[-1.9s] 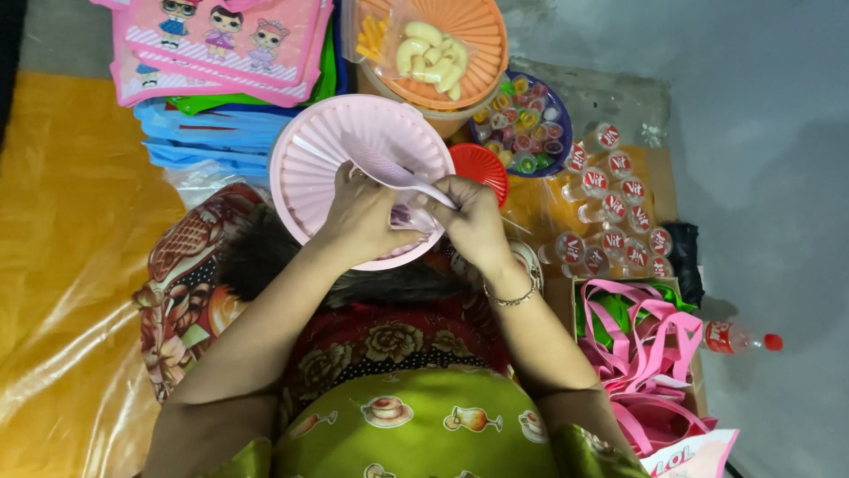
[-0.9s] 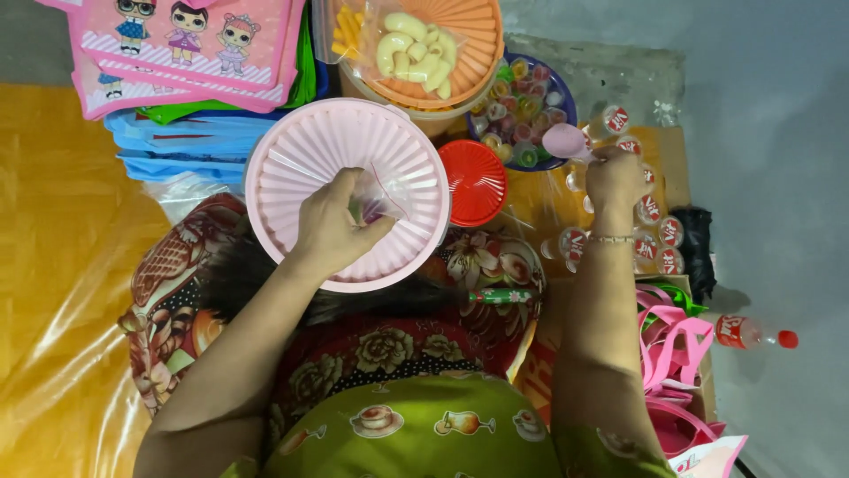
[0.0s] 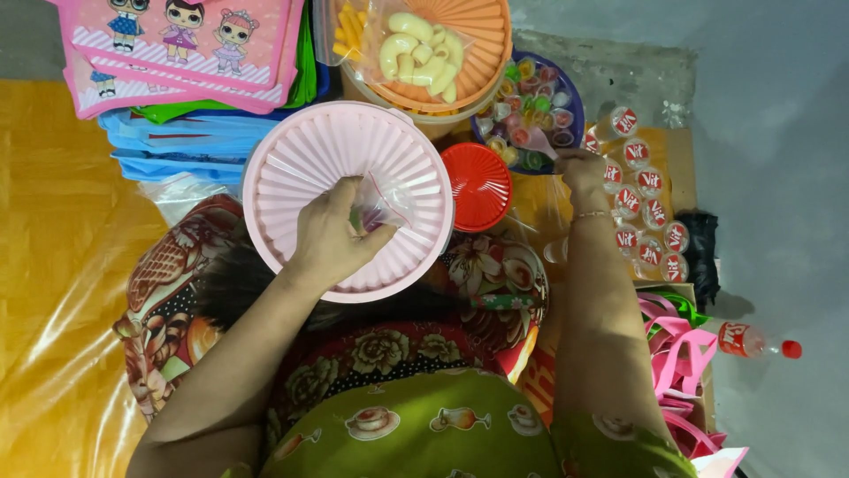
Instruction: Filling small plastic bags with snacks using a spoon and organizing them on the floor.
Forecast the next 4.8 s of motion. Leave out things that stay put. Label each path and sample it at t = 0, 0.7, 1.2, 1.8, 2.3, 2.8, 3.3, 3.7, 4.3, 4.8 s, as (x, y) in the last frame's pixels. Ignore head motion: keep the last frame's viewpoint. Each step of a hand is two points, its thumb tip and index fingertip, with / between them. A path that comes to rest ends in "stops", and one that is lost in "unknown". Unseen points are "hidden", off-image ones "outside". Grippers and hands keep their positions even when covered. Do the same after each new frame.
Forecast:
pink plastic spoon: (545, 147) (555, 153) (570, 146) (589, 137) (556, 140) (536, 139) (539, 150) (536, 146) (565, 142) (578, 144)
small clear zip bag of jelly cups: (378, 208) (378, 210) (371, 199) (381, 198) (366, 194) (366, 192) (366, 191) (366, 191) (372, 199) (382, 184)
red jelly cup: hidden hidden hidden hidden hidden (512, 122) (524, 134) (515, 130) (548, 122) (556, 123)
left hand: (395, 227)/(367, 189) (398, 237)/(368, 183) (372, 226)/(360, 159) (375, 205)/(370, 182) (364, 189)/(366, 181) (354, 182)/(358, 181) (363, 182)/(365, 175) (363, 185)/(366, 171) (364, 190)/(370, 184) (414, 207)/(368, 156)
right hand: (561, 163)/(561, 149) (576, 180)/(580, 169) (593, 168)/(592, 156) (606, 163)/(610, 153) (577, 159)/(575, 145) (555, 158)/(554, 146) (565, 175)/(567, 164) (557, 173)/(561, 163) (588, 172)/(590, 158) (608, 172)/(611, 158)

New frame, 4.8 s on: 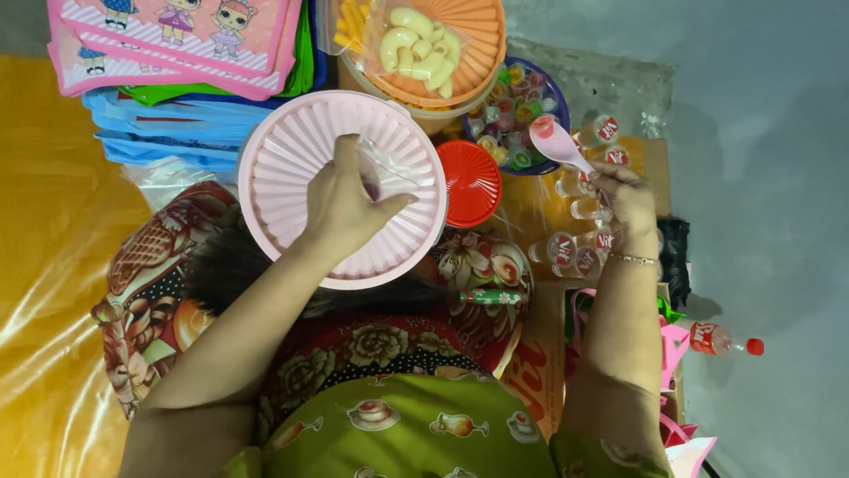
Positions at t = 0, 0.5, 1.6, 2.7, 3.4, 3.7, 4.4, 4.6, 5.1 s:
pink plastic spoon: (564, 149) (555, 166) (455, 178) (410, 195) hidden hidden hidden hidden hidden
small clear zip bag of jelly cups: (378, 177) (400, 194) (390, 196) (349, 198) (353, 219) (357, 214) (356, 222) (358, 211) (386, 212)
red jelly cup: (544, 127) (521, 146) (382, 202) (332, 186) (342, 224) (343, 214) (331, 207) (339, 206) (370, 207)
left hand: (409, 199)/(365, 148) (421, 209)/(406, 176) (410, 223)/(398, 177) (377, 184)/(336, 179) (365, 262)/(360, 200) (363, 244)/(353, 222) (359, 214)/(351, 195) (370, 219)/(354, 191) (381, 231)/(372, 184)
right hand: (591, 176)/(594, 163) (596, 189)/(593, 169) (511, 186)/(493, 169) (427, 225)/(445, 200) (369, 205)/(371, 201) (380, 193)/(377, 183) (340, 255)/(353, 216) (356, 247)/(367, 220) (392, 235)/(404, 207)

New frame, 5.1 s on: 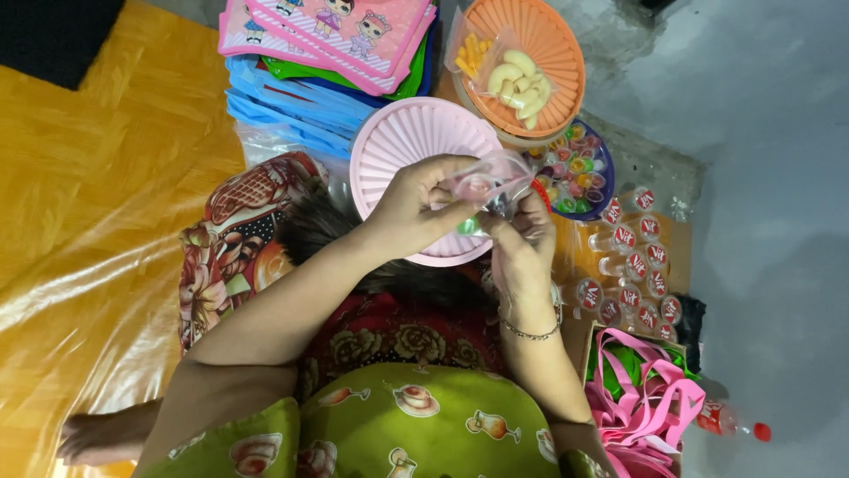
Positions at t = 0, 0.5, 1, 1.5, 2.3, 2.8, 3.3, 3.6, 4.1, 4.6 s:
small clear zip bag of jelly cups: (487, 193) (479, 202) (474, 208) (478, 203) (480, 214) (484, 232) (493, 210) (499, 207) (504, 213) (503, 217)
red jelly cup: (475, 186) hidden hidden hidden (479, 211) (467, 228) (464, 203) (481, 201) (496, 208) (514, 189)
left hand: (485, 204)/(489, 163) (475, 197)/(478, 176) (468, 200)/(475, 188) (485, 197)/(487, 180) (486, 198)/(487, 194) (491, 253)/(494, 216) (493, 207)/(496, 192) (490, 238)/(492, 196) (490, 233)/(493, 227) (496, 247)/(491, 224)
right hand: (482, 217)/(498, 195) (480, 216)/(497, 202) (490, 213)/(503, 189) (480, 218)/(485, 202) (487, 229)/(493, 205) (523, 200)/(520, 202) (525, 224)/(520, 192) (510, 219)/(503, 218) (484, 226)/(513, 195) (513, 210)/(517, 208)

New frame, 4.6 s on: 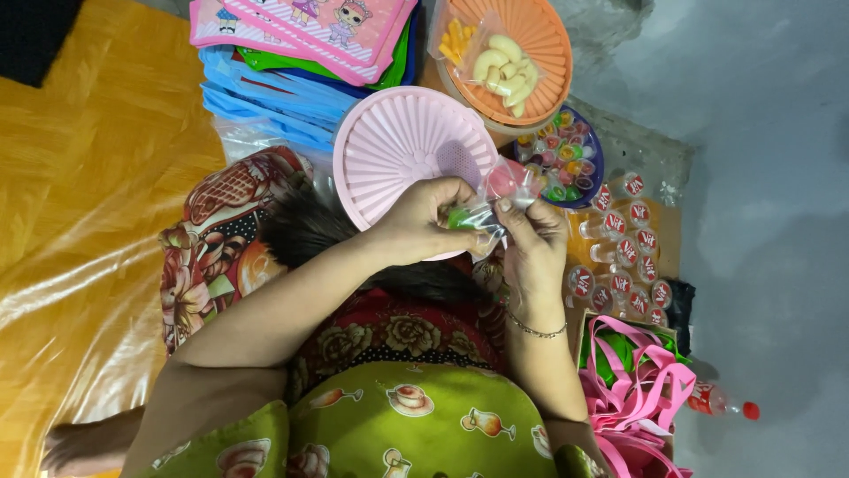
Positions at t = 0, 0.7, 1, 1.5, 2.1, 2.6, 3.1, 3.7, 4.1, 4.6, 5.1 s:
small clear zip bag of jelly cups: (491, 210) (489, 226) (490, 222) (489, 220) (489, 232) (479, 213) (487, 206) (490, 215) (487, 213) (477, 202) (475, 195)
red jelly cup: (501, 181) (492, 209) (501, 201) (506, 200) (523, 213) hidden hidden hidden (480, 212) (472, 211) (464, 211)
left hand: (484, 241)/(479, 217) (494, 239)/(491, 224) (489, 238)/(499, 210) (486, 240)/(500, 205) (491, 254)/(508, 218) (479, 196)/(487, 180) (479, 189)/(483, 165) (486, 227)/(487, 199) (492, 221)/(497, 193) (489, 214)/(486, 186) (479, 220)/(478, 196)
right hand: (501, 202)/(505, 200) (494, 214)/(507, 201) (502, 209)/(511, 190) (510, 190)/(517, 183) (483, 209)/(503, 196) (475, 237)/(509, 189) (489, 227)/(497, 212) (497, 228)/(511, 208) (503, 234)/(501, 212) (480, 223)/(478, 214) (491, 220)/(486, 214)

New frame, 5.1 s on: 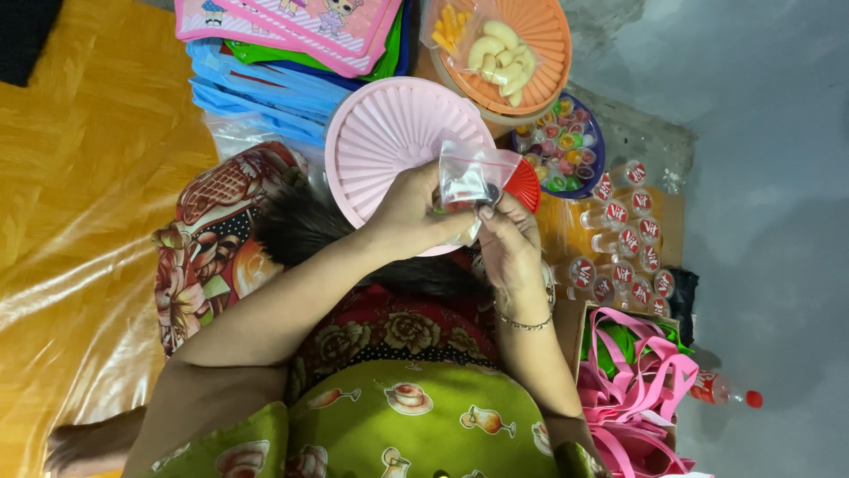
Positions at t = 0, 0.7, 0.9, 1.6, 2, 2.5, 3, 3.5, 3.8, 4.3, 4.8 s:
small clear zip bag of jelly cups: (471, 189) (474, 196) (474, 194) (472, 196) (472, 193) (477, 193) (469, 203) (452, 201) (450, 202) (443, 203) (443, 203)
red jelly cup: (460, 204) (453, 207) hidden hidden hidden (469, 206) (460, 219) (440, 218) stops
left hand: (475, 215)/(474, 190) (479, 223)/(464, 200) (480, 213)/(470, 196) (481, 202)/(476, 190) (481, 206)/(476, 186) (481, 229)/(473, 197) (463, 194)/(464, 173) (449, 178)/(446, 176) (445, 175)/(447, 177) (451, 180)/(451, 175) (456, 178)/(454, 175)
right hand: (488, 213)/(483, 207) (492, 206)/(494, 181) (503, 196)/(499, 175) (532, 161)/(507, 171) (517, 169)/(514, 182) (519, 165)/(516, 176) (505, 169)/(503, 183) (482, 171)/(485, 174) (478, 167)/(478, 173) (472, 168)/(469, 168) (458, 177)/(462, 173)

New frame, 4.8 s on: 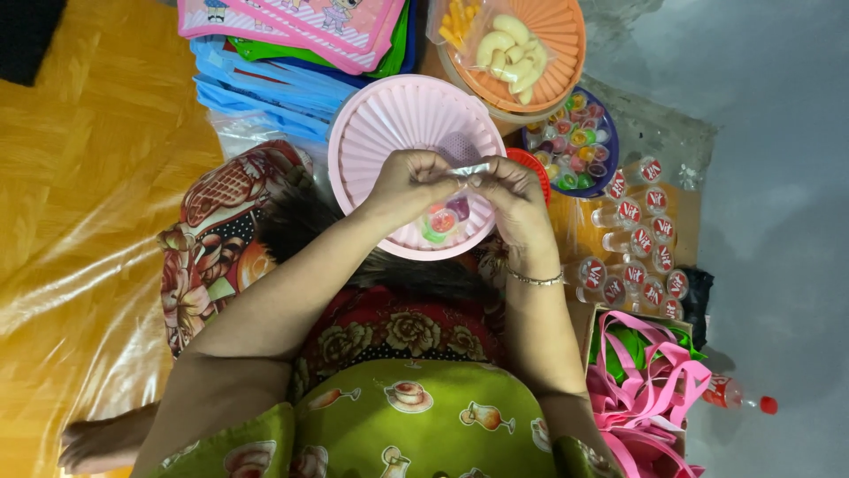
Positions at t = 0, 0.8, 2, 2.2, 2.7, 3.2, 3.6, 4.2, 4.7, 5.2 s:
small clear zip bag of jelly cups: (450, 206) (450, 202) (459, 194) (454, 197) (452, 200) (452, 195) (453, 186) (464, 187) (542, 92) (542, 62)
red jelly cup: (443, 220) (442, 216) (449, 208) (444, 209) (447, 210) (446, 205) (440, 202) (458, 203) (542, 101) (544, 66)
left hand: (464, 180)/(462, 176) (460, 183)/(460, 178) (450, 179)/(448, 176) (448, 181)/(446, 177) (449, 182)/(451, 180) (451, 181)/(452, 181) (438, 163)/(436, 164) (458, 161)/(448, 156) (524, 71)/(514, 68) (522, 60)/(522, 33)
right hand: (466, 179)/(469, 175) (472, 168)/(470, 175) (499, 174)/(496, 174) (492, 179)/(486, 156) (464, 186)/(468, 186) (461, 174)/(462, 173) (463, 175)/(461, 163) (490, 148)/(485, 147) (568, 98)/(576, 95) (561, 71)/(567, 61)

